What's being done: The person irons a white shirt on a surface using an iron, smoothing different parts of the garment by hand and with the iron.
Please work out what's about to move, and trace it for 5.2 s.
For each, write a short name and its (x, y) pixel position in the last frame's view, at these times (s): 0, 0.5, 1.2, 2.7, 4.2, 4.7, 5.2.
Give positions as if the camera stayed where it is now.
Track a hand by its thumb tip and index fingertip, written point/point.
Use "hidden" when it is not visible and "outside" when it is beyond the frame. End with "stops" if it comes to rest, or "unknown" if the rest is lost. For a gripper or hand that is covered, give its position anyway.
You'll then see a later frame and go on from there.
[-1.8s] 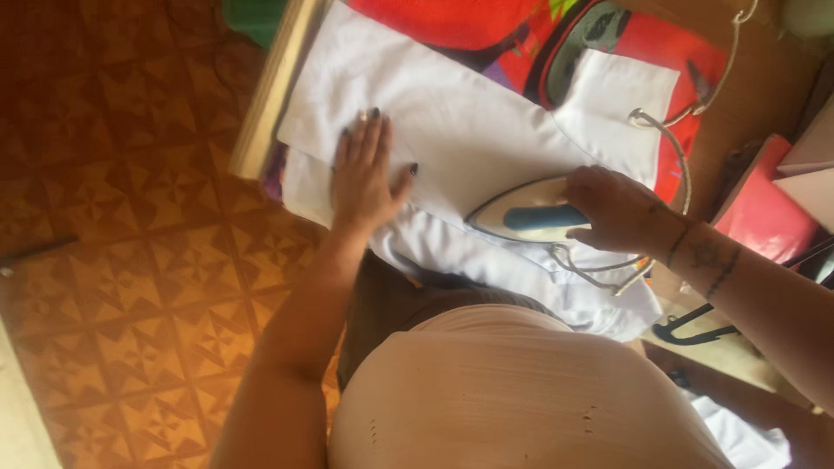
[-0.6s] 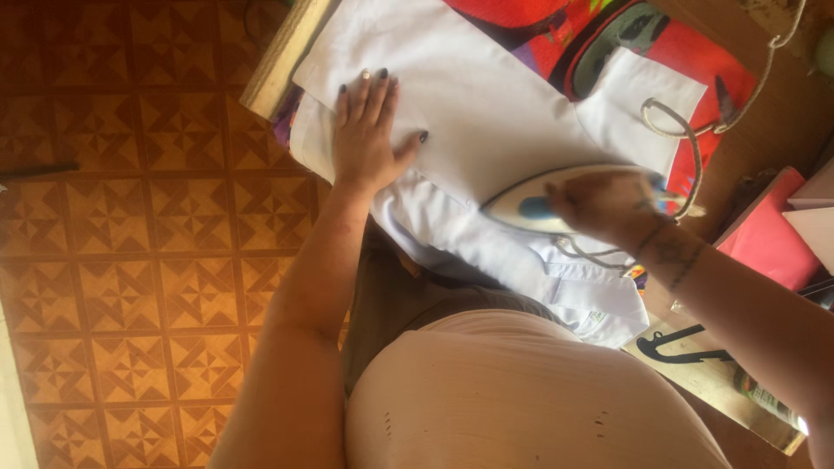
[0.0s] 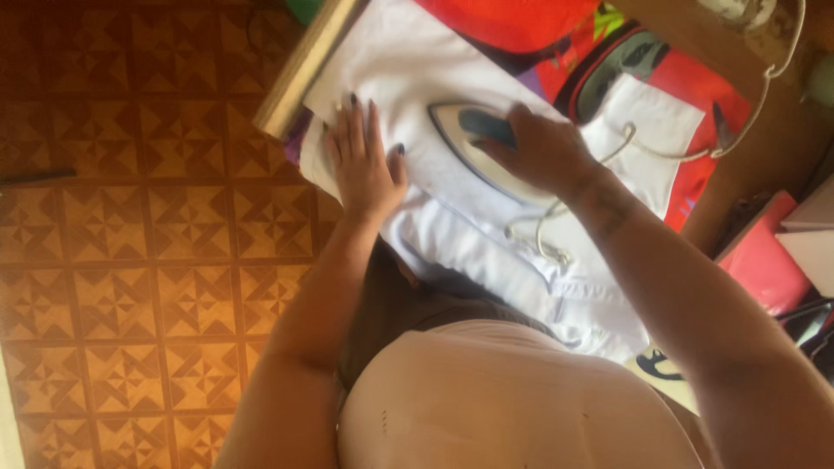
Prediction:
white and blue clothes iron: (502, 150) (473, 105) (452, 63) (496, 163) (453, 139) (488, 183) (482, 89)
white short-sleeved shirt: (489, 195) (489, 195) (489, 195) (472, 189) (479, 193) (470, 157) (482, 174)
left hand: (397, 157)/(368, 108) (408, 205)/(412, 186) (405, 204)/(406, 184) (326, 115)/(329, 131) (314, 111)/(317, 132) stops
right hand: (485, 144)/(516, 133) (460, 90)/(494, 63) (433, 40)/(473, 36) (484, 167)/(485, 136) (442, 150)/(462, 121) (491, 203)/(506, 181) (462, 68)/(502, 51)

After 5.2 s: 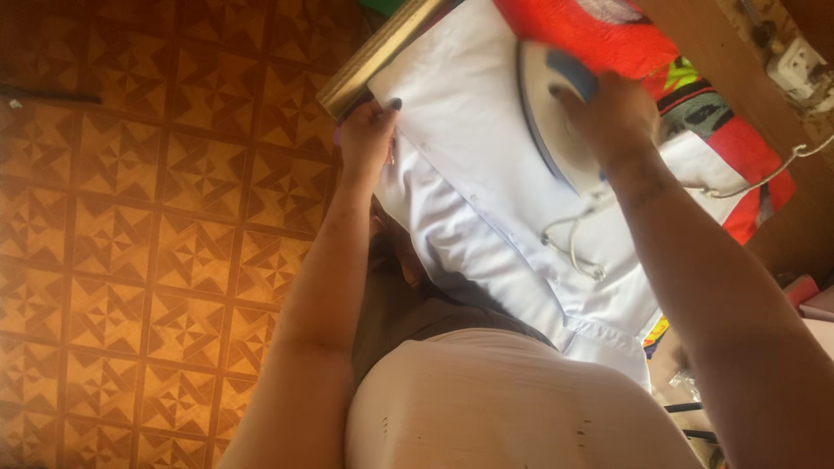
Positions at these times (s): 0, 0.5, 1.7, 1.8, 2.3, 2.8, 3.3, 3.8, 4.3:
white and blue clothes iron: (567, 115) (558, 156) (481, 116) (474, 98) (456, 126) (545, 178) (517, 143) (433, 105) (409, 108)
white short-sleeved shirt: (534, 195) (526, 204) (521, 203) (522, 205) (522, 215) (520, 219) (527, 210) (532, 185) (538, 183)
left hand: (398, 103)/(398, 118) (402, 112)/(397, 126) (396, 117)/(390, 134) (396, 117)/(392, 133) (387, 116)/(387, 130) (389, 107)/(396, 129) (464, 185)/(468, 201) (463, 199)/(471, 213) (471, 206)/(476, 223)
right hand: (554, 91)/(595, 82) (544, 146)/(585, 148) (467, 103)/(508, 101) (460, 87)/(501, 85) (442, 118)/(481, 108) (537, 177)/(575, 163) (505, 138)/(545, 122) (416, 102)/(452, 76) (397, 114)/(429, 84)

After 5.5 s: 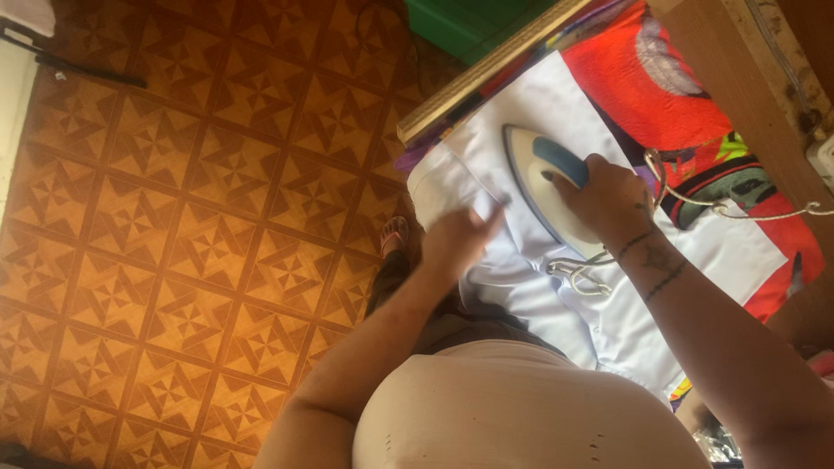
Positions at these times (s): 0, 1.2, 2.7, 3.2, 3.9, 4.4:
white and blue clothes iron: (558, 186) (581, 165) (595, 110) (635, 188) (624, 195) (690, 221)
white short-sleeved shirt: (580, 261) (597, 253) (593, 229) (599, 241) (602, 246) (613, 238)
left hand: (505, 209)/(480, 251) (463, 156)/(462, 164) (387, 237)/(395, 250) (496, 133)/(478, 154) (484, 124)/(474, 150) (475, 114)/(467, 143)
right hand: (551, 177)/(589, 178) (570, 177)/(587, 154) (589, 129)/(612, 103) (642, 201)/(656, 181) (613, 218)/(619, 196) (665, 241)/(675, 222)

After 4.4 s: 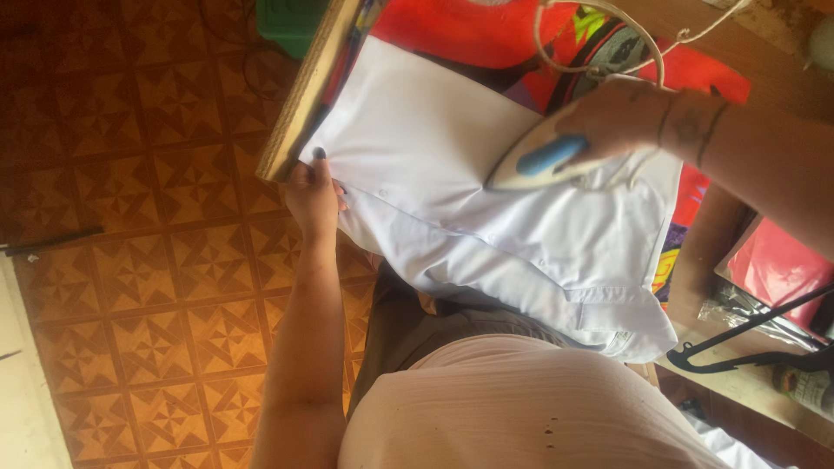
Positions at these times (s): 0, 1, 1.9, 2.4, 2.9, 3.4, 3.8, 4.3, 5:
white and blue clothes iron: (563, 150) (624, 65) outside outside stops
white short-sleeved shirt: (502, 202) (498, 195) (509, 152) (509, 152) (521, 172) (489, 166) (496, 181) (420, 168) (320, 229)
left hand: (321, 151)/(332, 178) (309, 144)/(321, 162) (323, 207)/(314, 195) (383, 190)/(375, 165) (435, 195)/(428, 171) (462, 236)/(463, 218) (451, 220)/(447, 212) (446, 218)/(458, 187) (315, 355)/(349, 322)
right hand: (562, 173)/(566, 148) (640, 28)/(623, 40) outside (559, 97)/(586, 85) (833, 3)/(780, 27) (614, 243)/(647, 226) (626, 293)/(635, 299) (385, 301)/(391, 276) (380, 170)/(332, 135)

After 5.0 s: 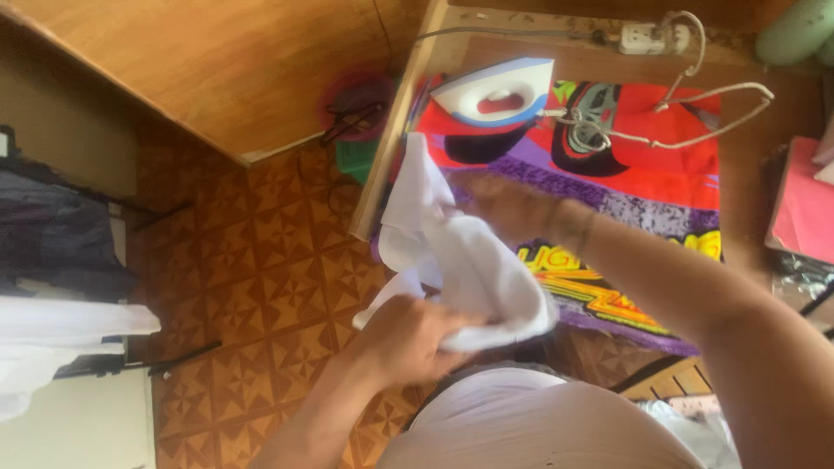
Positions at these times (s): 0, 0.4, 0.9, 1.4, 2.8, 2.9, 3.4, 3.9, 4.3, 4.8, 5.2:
white and blue clothes iron: (496, 94) (496, 94) (496, 94) (496, 94) (496, 94) (496, 94) (496, 94) (487, 73) (516, 59) (479, 141) (498, 150)
white short-sleeved shirt: (450, 261) (390, 366) (381, 305) (487, 282) (549, 236) (547, 240) (531, 223) (511, 235) (518, 230) (498, 225) (493, 222)
left hand: (464, 353)/(485, 322) (415, 451)/(423, 437) (269, 224)/(313, 224) (339, 213)/(363, 205) (436, 207)/(427, 214) (428, 205)/(419, 218) (425, 205)/(410, 205) (430, 178)/(424, 175) (438, 166)/(432, 169) (418, 194)/(410, 200) (416, 193)/(410, 201)
right hand: (473, 229)/(438, 209) (361, 336)/(323, 319) (528, 370)/(503, 315) (711, 387)/(722, 363) (701, 239)/(718, 246) (708, 238)/(725, 249) (600, 171)/(598, 157) (499, 113)/(488, 97) (524, 69)/(546, 56) (474, 148)/(498, 140) (503, 159)/(518, 143)

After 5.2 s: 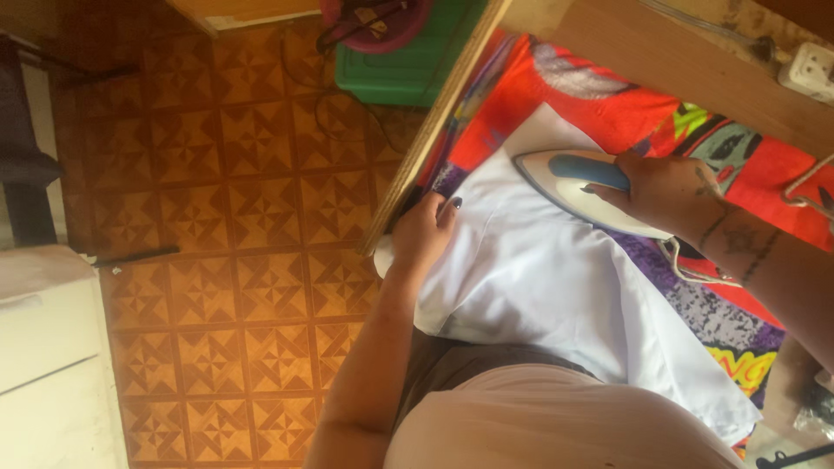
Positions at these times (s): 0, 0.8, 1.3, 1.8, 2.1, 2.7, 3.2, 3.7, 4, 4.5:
white and blue clothes iron: (593, 189) (525, 156) (465, 197) (484, 205) (575, 147) outside outside (791, 103) (779, 105) (766, 119)
white short-sleeved shirt: (554, 280) (554, 276) (542, 271) (549, 274) (550, 268) (552, 262) (542, 259) (566, 274) (573, 283) (545, 290)
left hand: (456, 201)/(444, 204) (424, 221)/(410, 229) (387, 226)/(378, 230) (386, 263)/(378, 270) (386, 263)/(373, 268) (394, 253)/(356, 241) (412, 273)/(390, 293) (468, 270)/(453, 266) (492, 241)/(484, 221) (474, 209)/(447, 196)
right hand: (590, 190)/(616, 167) (520, 153)/(552, 133) (466, 211)/(485, 186) (487, 220)/(504, 198) (570, 154)/(597, 130) outside outside (755, 147)/(758, 122) (730, 165)/(753, 133) (656, 428)/(653, 415)

